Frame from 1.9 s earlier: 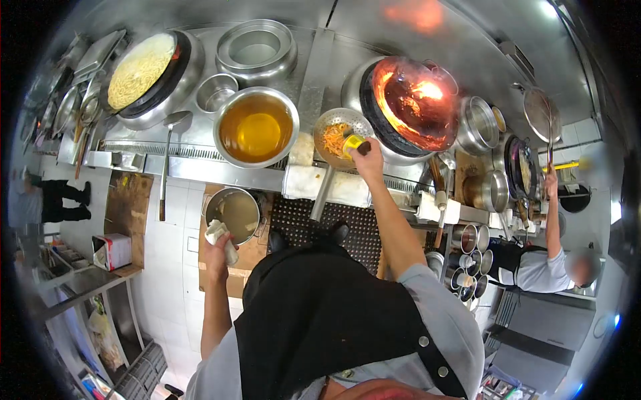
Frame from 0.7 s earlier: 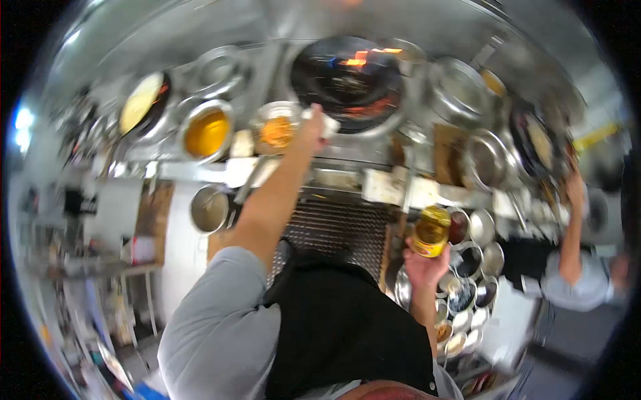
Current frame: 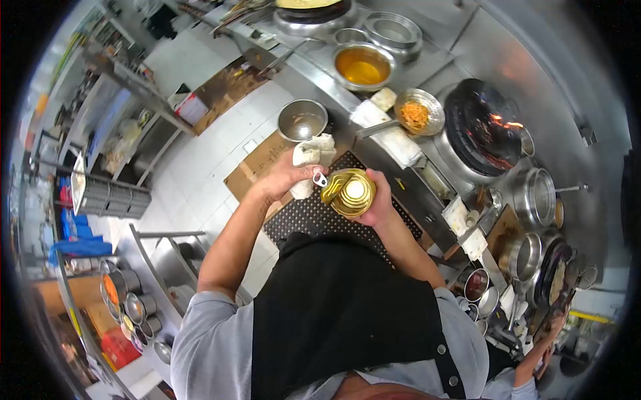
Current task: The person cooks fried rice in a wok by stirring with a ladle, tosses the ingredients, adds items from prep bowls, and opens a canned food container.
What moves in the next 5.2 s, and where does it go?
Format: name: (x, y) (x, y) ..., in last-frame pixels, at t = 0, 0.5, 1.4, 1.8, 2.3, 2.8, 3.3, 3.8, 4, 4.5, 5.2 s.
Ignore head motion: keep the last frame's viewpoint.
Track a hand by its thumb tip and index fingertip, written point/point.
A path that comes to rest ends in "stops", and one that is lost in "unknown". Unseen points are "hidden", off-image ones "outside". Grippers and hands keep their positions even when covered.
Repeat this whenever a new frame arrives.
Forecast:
yellow tin can: (352, 193) (260, 219) (253, 232) (267, 225) (268, 209) (292, 201) (158, 194) (164, 215) (168, 211) (319, 243) (408, 258)
white cloth: (311, 160) (223, 206) (222, 225) (244, 218) (236, 204) (194, 242) (175, 262) (171, 265) (187, 256) (262, 229) (428, 166)
left hand: (323, 166)/(324, 148) (233, 217)/(236, 184) (245, 248)/(229, 208) (270, 232)/(255, 200) (240, 200)/(242, 186) (243, 258)/(237, 253) (179, 265)/(176, 264) (175, 265)/(176, 262) (190, 261)/(188, 255) (219, 282)/(218, 281) (438, 144)/(438, 161)
right hand: (371, 165)/(335, 173) (269, 187)/(243, 204) (254, 201)/(242, 221) (270, 197)/(262, 217) (274, 183)/(260, 201) (302, 187)/(288, 192) (157, 182)/(156, 194) (164, 206)/(165, 210) (171, 202)/(169, 205) (332, 247)/(327, 237) (421, 268)/(411, 254)

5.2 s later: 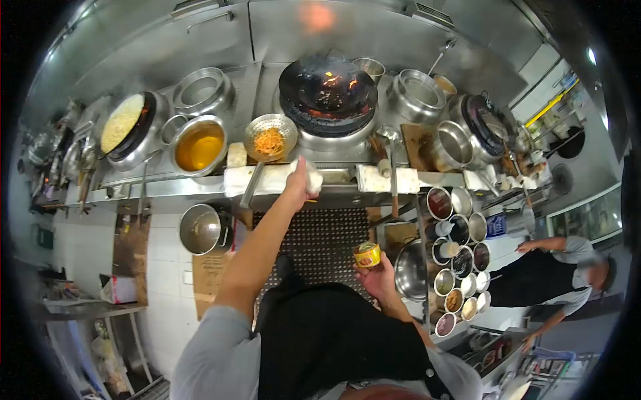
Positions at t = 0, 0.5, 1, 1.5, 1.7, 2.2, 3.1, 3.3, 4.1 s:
yellow tin can: (367, 255) (394, 267) (405, 254) (373, 252) (314, 269) (62, 317) (156, 286) (226, 274) (239, 293)
white cloth: (311, 179) (320, 132) (322, 173) (309, 238) (264, 299) (226, 396) hidden hidden hidden
black wok: (327, 91) (330, 89) (331, 127) (328, 150) stops
left hand: (300, 156)/(314, 166) (326, 124)/(325, 124) (330, 162)/(327, 163) (308, 225)/(311, 230) (267, 300)/(261, 300) (228, 389)/(228, 387) (225, 374)/(228, 378) (225, 373)/(228, 378) (240, 374)/(237, 374)
right hand: (383, 252)/(365, 250) (414, 269)/(396, 261) (422, 254)/(403, 248) (386, 253)/(376, 242) (317, 270)/(317, 254) (72, 327)/(58, 297) (150, 277)/(152, 276) (217, 263)/(221, 269) (238, 281)/(236, 289)

